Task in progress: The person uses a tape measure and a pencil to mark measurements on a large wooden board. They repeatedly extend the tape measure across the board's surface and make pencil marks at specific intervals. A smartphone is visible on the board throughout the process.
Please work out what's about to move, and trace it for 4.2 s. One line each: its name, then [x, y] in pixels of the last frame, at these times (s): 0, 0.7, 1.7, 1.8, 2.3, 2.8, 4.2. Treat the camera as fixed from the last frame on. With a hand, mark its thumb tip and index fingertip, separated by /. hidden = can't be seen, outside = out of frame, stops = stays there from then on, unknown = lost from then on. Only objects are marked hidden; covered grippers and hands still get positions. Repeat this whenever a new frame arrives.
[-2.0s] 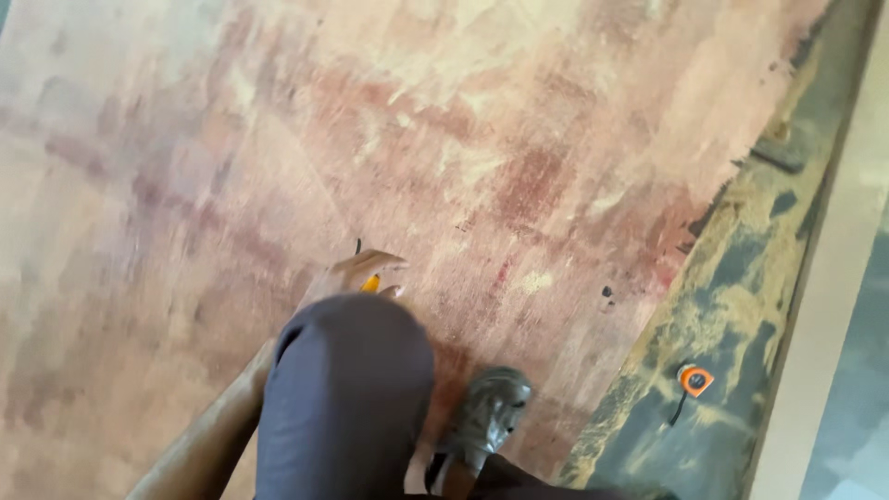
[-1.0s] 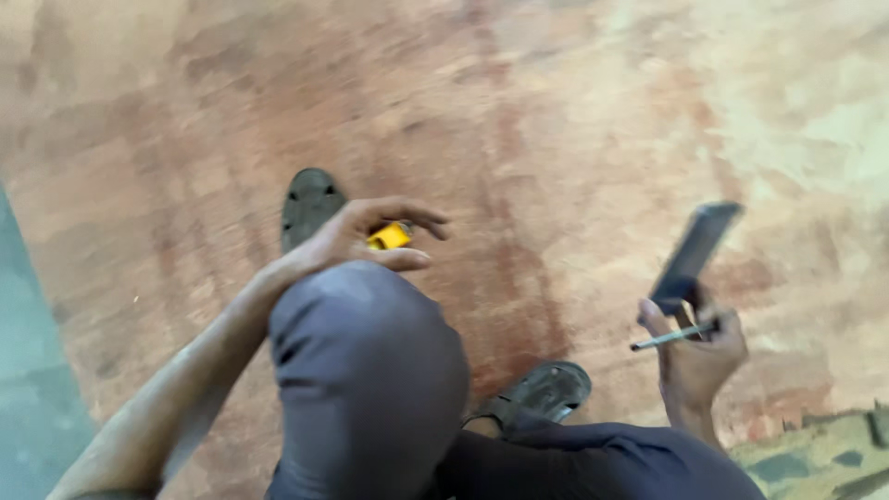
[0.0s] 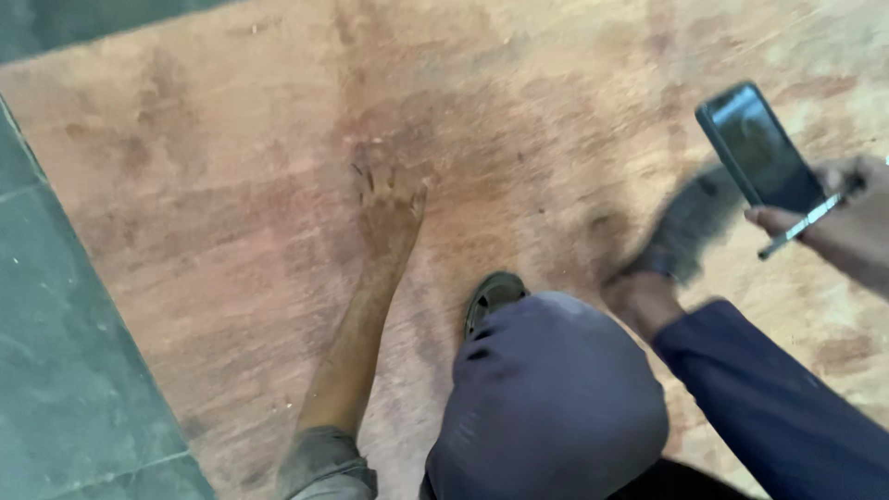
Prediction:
yellow tape measure: hidden [450, 305] [463, 252] [460, 223] [471, 141] [437, 197] [522, 34]
black smartphone: [760, 156] [632, 105] [585, 69] [590, 68] [594, 77] [620, 76] outside
black and silver striped pencil: [814, 217] [650, 171] [606, 153] [603, 159] [616, 148] [619, 144] [531, 52]
left hand: [425, 187]/[401, 159] [462, 282]/[452, 266] [483, 231]/[480, 221] [480, 207]/[476, 199] [492, 133]/[484, 119] [439, 157]/[438, 151] [126, 17]/[125, 21]
right hand: [757, 210]/[817, 191] [620, 159]/[665, 141] [585, 133]/[606, 136] [581, 138]/[600, 141] [582, 143]/[623, 123] [585, 129]/[631, 120] [500, 49]/[534, 36]

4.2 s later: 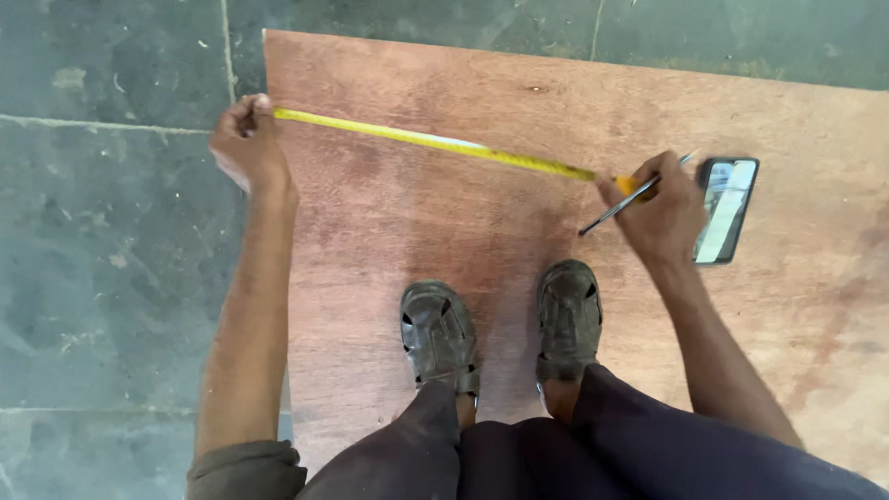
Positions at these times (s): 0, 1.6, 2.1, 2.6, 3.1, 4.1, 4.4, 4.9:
yellow tape measure: [633, 186] [652, 99] [664, 97] [661, 95] [667, 94] [659, 95] [653, 96] [658, 102]
black and silver striped pencil: [635, 194] [657, 96] [663, 95] [662, 93] [663, 94] [655, 96] [649, 95] [666, 96]
left hand: [263, 97]/[260, 99] [314, 36]/outside [253, 51]/[246, 56] [241, 72]/[242, 88] [242, 81]/[233, 86] [480, 200]/[482, 184] [378, 82]/[360, 60] [523, 131]/[505, 86]
right hand: [605, 181]/[641, 182] [633, 100]/[664, 93] [638, 99]/[666, 91] [640, 95]/[665, 90] [643, 94]/[663, 90] [637, 91]/[659, 85] [629, 97]/[649, 89] [644, 95]/[664, 95]

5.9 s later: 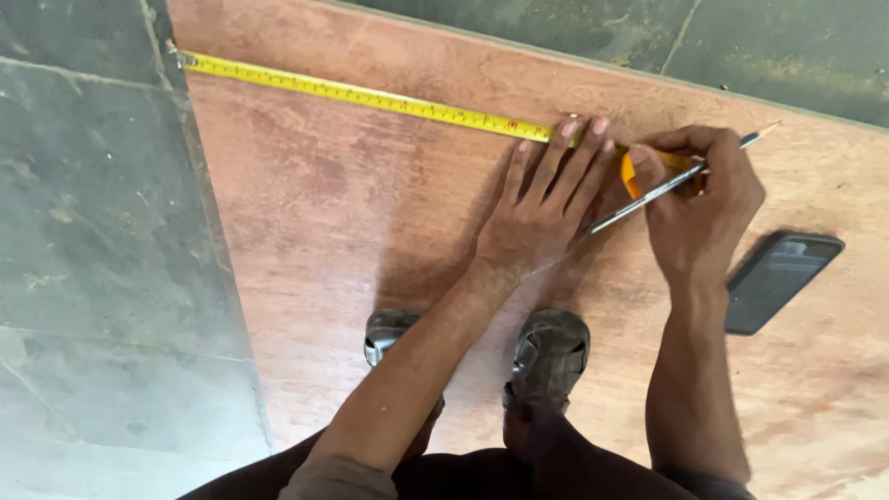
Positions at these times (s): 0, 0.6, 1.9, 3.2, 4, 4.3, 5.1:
yellow tape measure: [658, 174] [646, 196] stops
black and silver striped pencil: [679, 179] [621, 199] [640, 213] [562, 204] [576, 226] [518, 206] [511, 218]
left hand: [591, 189]/[605, 135] [576, 204]/[594, 155] [397, 178]/[394, 126] [396, 176]/[399, 135] [413, 186]/[417, 142] [377, 181]/[378, 137] [388, 175]/[378, 134]
right hand: [649, 145]/[677, 141] [615, 166]/[619, 106] [631, 168]/[630, 133] [567, 159]/[607, 116] [512, 159]/[514, 154] [489, 170]/[505, 137] [482, 181]/[486, 147]

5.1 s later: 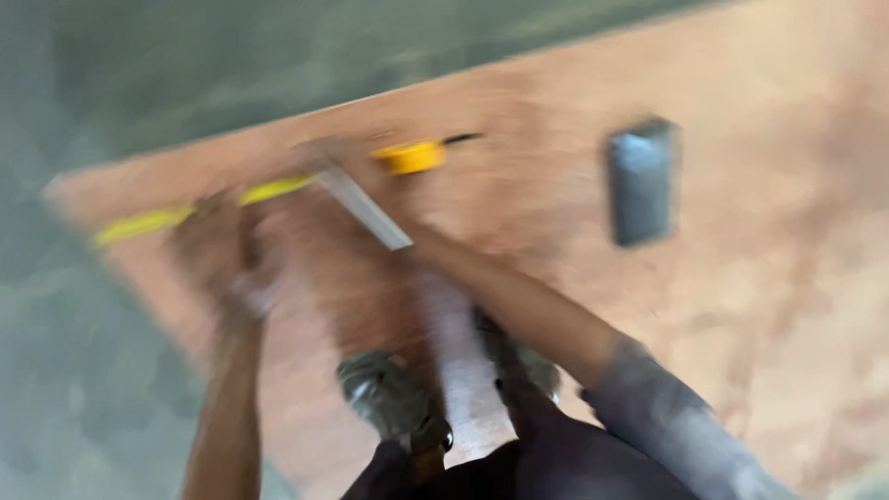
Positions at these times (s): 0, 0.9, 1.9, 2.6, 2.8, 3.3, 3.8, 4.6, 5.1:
black and silver striped pencil: [357, 203] [354, 166] [362, 170] [361, 172] [356, 175] [360, 173] [361, 173] [365, 177] [355, 187]
left hand: [261, 218]/[233, 190] [279, 193]/[261, 160] [292, 194]/[268, 161] [289, 196]/[270, 162] [287, 197]/[269, 164] [289, 201]/[272, 168] [292, 200]/[275, 172] [290, 203]/[273, 174] [289, 210]/[271, 180]
right hand: [309, 184]/[300, 157] [309, 154]/[305, 143] [316, 152]/[318, 145] [319, 160]/[318, 156] [312, 162]/[313, 157] [316, 161]/[318, 157] [315, 161]/[320, 158] [324, 161]/[320, 159] [322, 160]/[314, 148]

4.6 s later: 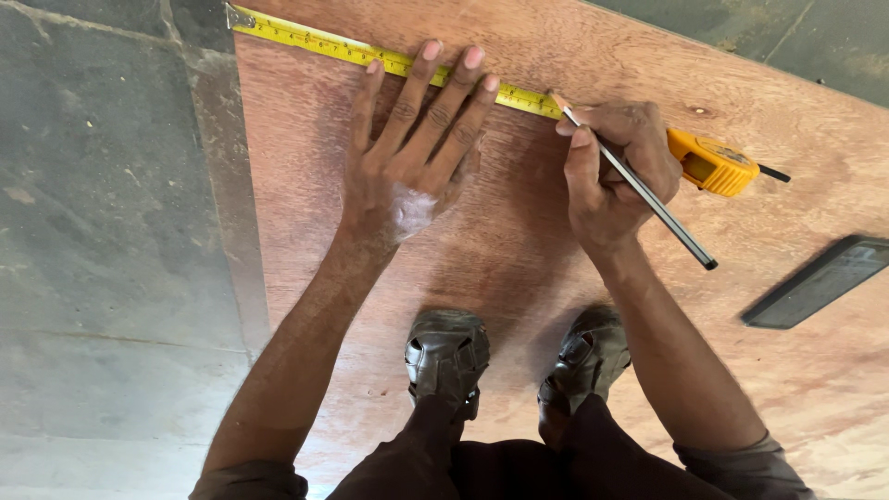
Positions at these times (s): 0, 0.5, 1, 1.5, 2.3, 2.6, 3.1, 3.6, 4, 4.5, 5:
yellow tape measure: [715, 164] [715, 164] [676, 188] [573, 291] [429, 47] [501, 9] [595, 45] [594, 44] [611, 31] outside outside
black and silver striped pencil: [632, 181] [619, 190] [635, 213] [611, 307] [786, 232] [772, 230] [763, 164] [754, 149] [742, 160] [795, 165] [811, 174]
left hand: [469, 126]/[488, 87] [467, 136]/[486, 96] [455, 134]/[464, 104] [595, 303]/[580, 238] [449, 42]/[436, 29] [507, 2]/outside [590, 24]/[588, 3] [582, 26]/outside [613, 15]/[612, 2] outside outside
right hand: [581, 122]/[580, 118] [596, 129]/[600, 109] [618, 186]/[637, 163] [599, 267]/[585, 245] [815, 207]/[778, 190] [798, 209]/[854, 197] [765, 145]/[830, 128] [760, 134]/[819, 111] [753, 145]/[809, 110] [804, 143]/[840, 123] [820, 158]/[861, 136]

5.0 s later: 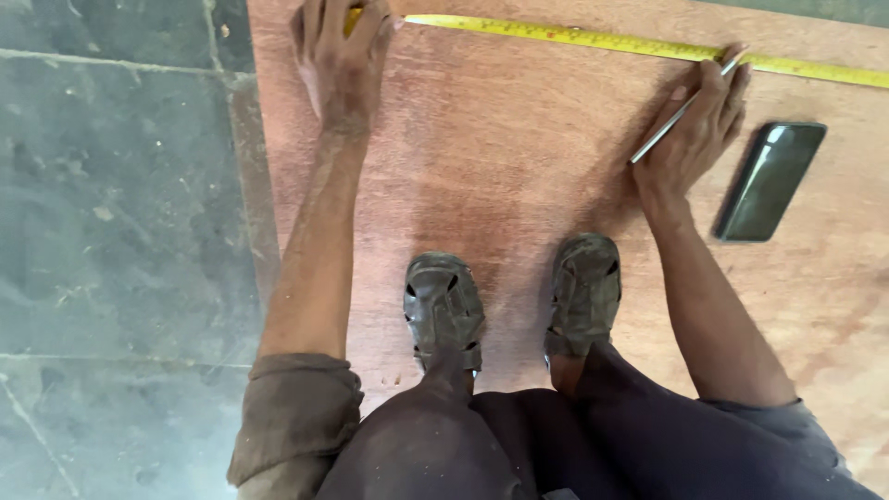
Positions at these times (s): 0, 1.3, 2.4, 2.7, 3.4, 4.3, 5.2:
yellow tape measure: [356, 19] [363, 50] [348, 54] [351, 55] [352, 63] [348, 72] [344, 68]
black and silver striped pencil: [689, 106] [757, 166] [843, 158] [838, 151] [683, 144] [706, 150] [727, 140]
left hand: [395, 19]/[381, 5] [392, 45]/[378, 37] [367, 53]/[363, 50] [375, 52]/[365, 51] [383, 53]/[366, 47] [386, 58]/[361, 54] [378, 55]/[358, 52]
right hand: [683, 90]/[707, 63] [741, 159]/[766, 138] [836, 158]/[855, 141] [835, 152]/[850, 136] [675, 141]/[678, 121] [690, 125]/[695, 110] [706, 103]/[703, 100]

